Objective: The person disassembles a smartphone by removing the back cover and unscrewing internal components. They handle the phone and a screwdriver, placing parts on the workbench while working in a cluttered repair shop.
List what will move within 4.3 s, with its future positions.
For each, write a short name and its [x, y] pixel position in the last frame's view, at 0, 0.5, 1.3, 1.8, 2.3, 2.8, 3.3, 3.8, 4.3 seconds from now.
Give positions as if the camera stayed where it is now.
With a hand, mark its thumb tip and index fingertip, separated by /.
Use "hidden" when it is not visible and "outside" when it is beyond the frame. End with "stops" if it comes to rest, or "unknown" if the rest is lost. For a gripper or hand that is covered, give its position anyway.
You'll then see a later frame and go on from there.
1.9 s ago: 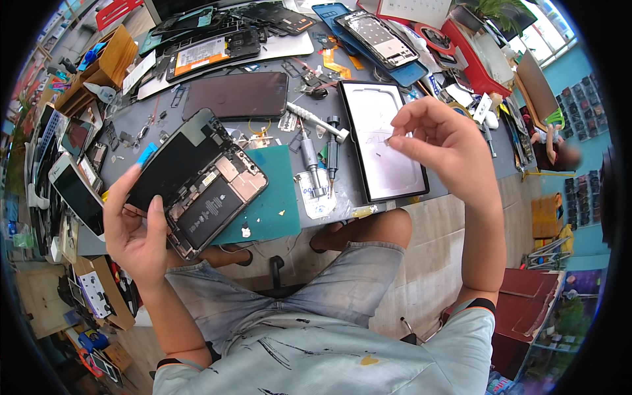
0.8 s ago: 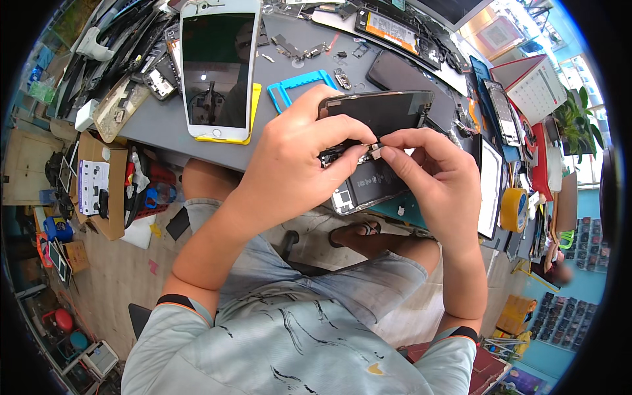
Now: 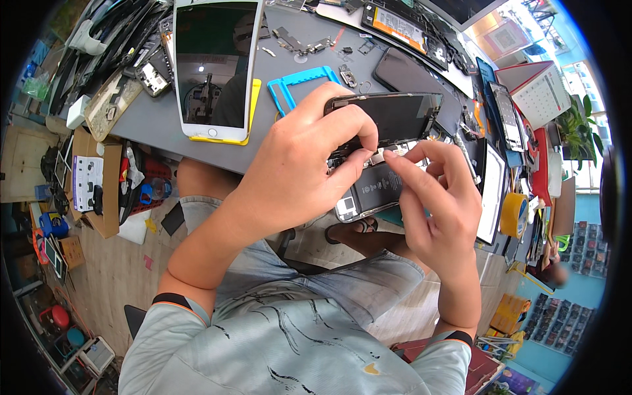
opened smartphone: [380, 154] [381, 156] [379, 153] [377, 145] [379, 147] [378, 145] [366, 142] stops
gray precision screwdriver: [455, 182] [455, 182] [455, 182] [455, 182] [455, 182] [501, 198] [518, 231] [502, 215] [502, 213]
small metal bracket: [376, 156] [372, 157] [370, 157] [371, 155] [369, 155] [368, 154] [354, 152] stops
left hand: [361, 154]/[365, 142] [361, 154]/[366, 141] [357, 151]/[361, 137] [353, 148]/[356, 131] [353, 147]/[356, 135] [353, 148]/[354, 132] [338, 143]/[338, 128] stops
right hand: [407, 184]/[393, 157] [397, 214]/[386, 163] [388, 222]/[385, 166] [377, 219]/[388, 169] [441, 218]/[458, 207] [513, 217]/[511, 205] [527, 232]/[532, 223] [502, 213]/[512, 207] [502, 212]/[510, 207]

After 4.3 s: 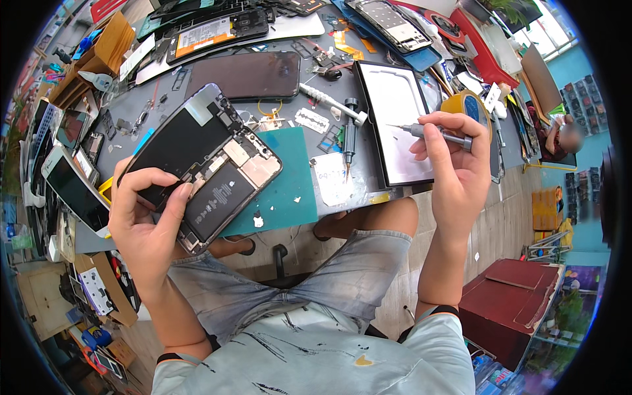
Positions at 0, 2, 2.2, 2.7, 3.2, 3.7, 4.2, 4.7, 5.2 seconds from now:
gray precision screwdriver: [433, 133] [360, 199] [365, 193] [361, 192] [362, 192] [361, 192] [362, 192] [287, 177] [268, 141]
left hand: [184, 188]/[167, 179] [190, 184]/[178, 177] [192, 186]/[177, 174] [191, 185]/[177, 174] [191, 185]/[177, 174] [191, 185]/[177, 175] [191, 185]/[177, 175] [196, 183]/[181, 175] [199, 186]/[194, 176]
right hand: [431, 131]/[442, 118] [368, 197]/[395, 173] [371, 188]/[393, 165] [371, 186]/[387, 168] [371, 188]/[388, 169] [371, 189]/[388, 169] [372, 188]/[390, 168] [307, 164]/[321, 127] [276, 132]/[294, 96]

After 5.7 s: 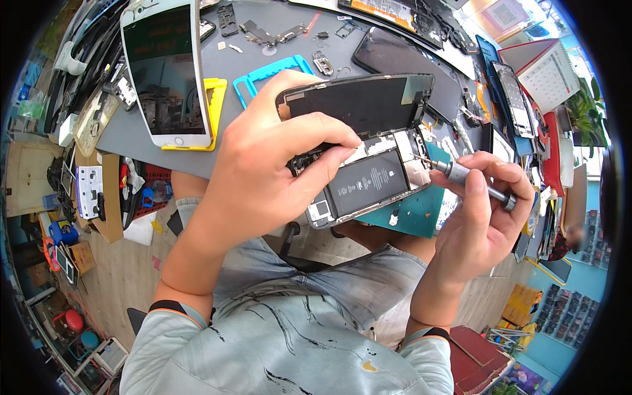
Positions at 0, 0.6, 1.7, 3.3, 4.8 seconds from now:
gray precision screwdriver: [468, 180] [463, 177] [449, 176] [425, 178] [424, 118]
left hand: [333, 153]/[349, 141] [333, 156]/[346, 141] [334, 158]/[345, 140] [335, 159]/[344, 146] [345, 149]/[349, 136]
right hand: [478, 177]/[496, 161] [475, 180]/[491, 160] [454, 179]/[480, 160] [410, 181]/[452, 161] [393, 128]/[403, 88]

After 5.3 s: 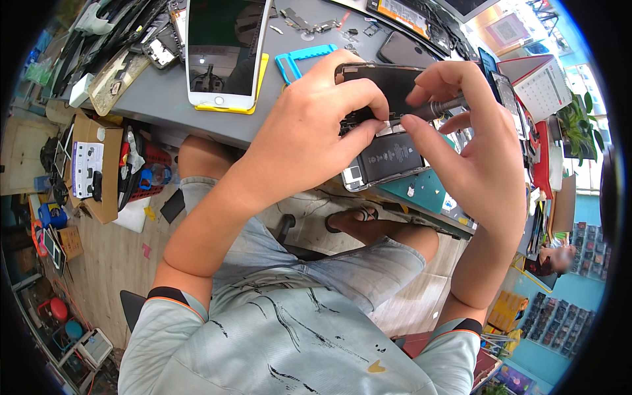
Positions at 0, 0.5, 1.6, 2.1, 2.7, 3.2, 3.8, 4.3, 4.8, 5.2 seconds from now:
gray precision screwdriver: [437, 108] [444, 104] [469, 137] hidden hidden hidden [466, 225] [388, 277] [391, 271] [391, 271]
small metal bracket: [385, 128] [381, 128] [381, 128] [376, 126] [377, 125] [377, 126] [378, 121] [372, 130] hidden hidden
left hand: [373, 126]/[380, 113] [364, 124]/[376, 112] [368, 124]/[379, 112] [363, 124]/[377, 109] [363, 124]/[379, 108] [364, 125]/[378, 109] [360, 123]/[375, 108] [350, 130]/[366, 109] [347, 137]/[365, 115] [349, 136]/[368, 115]
right hand: [412, 116]/[427, 85] [405, 109]/[430, 86] [431, 117]/[430, 101] [389, 138]/[394, 131] [386, 136]/[396, 133] [393, 143]/[398, 136] [433, 193]/[441, 186] [381, 270]/[389, 267] [386, 265]/[389, 260] [387, 264]/[390, 259]

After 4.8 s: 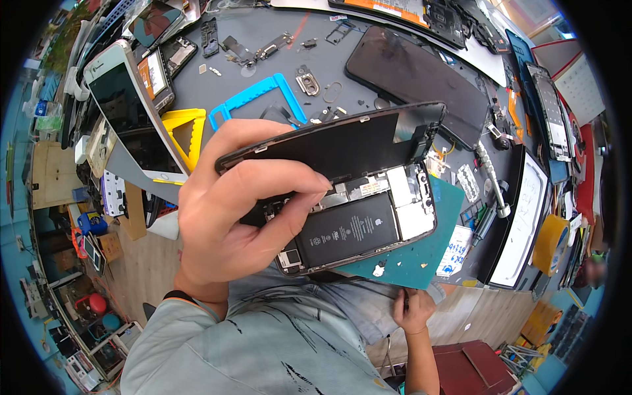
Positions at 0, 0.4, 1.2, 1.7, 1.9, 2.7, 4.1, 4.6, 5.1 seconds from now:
opened smartphone: [344, 188] [346, 187] [346, 192] [343, 190] [339, 189] [340, 162] [334, 160] [339, 172] [344, 188]
gray precision screwdriver: [406, 299] [406, 299] [407, 299] [407, 299] [408, 297] [542, 309] [544, 225] [541, 253] [426, 210]
left hand: [306, 195]/[311, 179] [308, 194]/[314, 178] [311, 193]/[316, 177] [304, 189]/[311, 175] [304, 184]/[310, 172] [304, 168]/[302, 148] [302, 168]/[297, 148] [306, 169]/[309, 152] [318, 180]/[323, 166]
right hand: [402, 292]/[406, 287] [403, 291]/[407, 286] [402, 291]/[406, 286] [403, 291]/[408, 288] [404, 289]/[408, 284] [582, 301]/[565, 277] [551, 210]/[556, 206] [552, 242]/[566, 233] [394, 207]/[460, 176]

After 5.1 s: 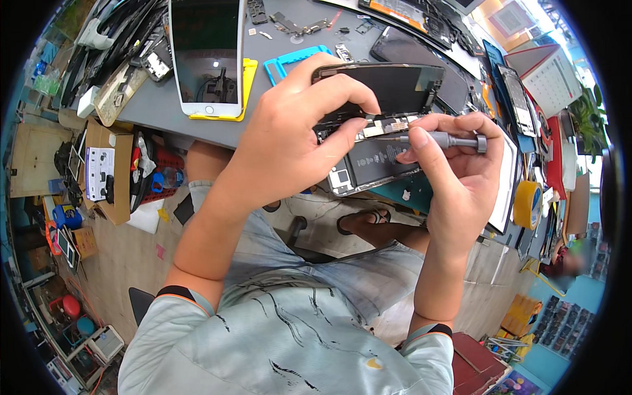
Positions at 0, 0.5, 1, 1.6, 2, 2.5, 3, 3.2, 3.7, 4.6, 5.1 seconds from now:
gray precision screwdriver: [438, 139] [433, 135] [432, 135] [433, 133] [433, 132] [432, 133] [431, 133] [432, 133] [417, 114] [423, 107] [428, 115]
left hand: [354, 124]/[365, 107] [356, 125]/[367, 109] [358, 125]/[370, 110] [357, 121]/[368, 108] [356, 121]/[367, 108] [357, 122]/[368, 109] [359, 123]/[369, 107] [359, 123]/[368, 108] [359, 123]/[370, 86] [361, 121]/[376, 57] [366, 117]/[376, 55]
right hand: [417, 136]/[457, 118] [408, 134]/[451, 114] [408, 135]/[451, 113] [409, 128]/[451, 112] [408, 129]/[449, 112] [408, 127]/[449, 112] [407, 130]/[448, 110] [405, 130]/[449, 107] [382, 117]/[403, 77] [385, 117]/[407, 81] [388, 109]/[414, 82]

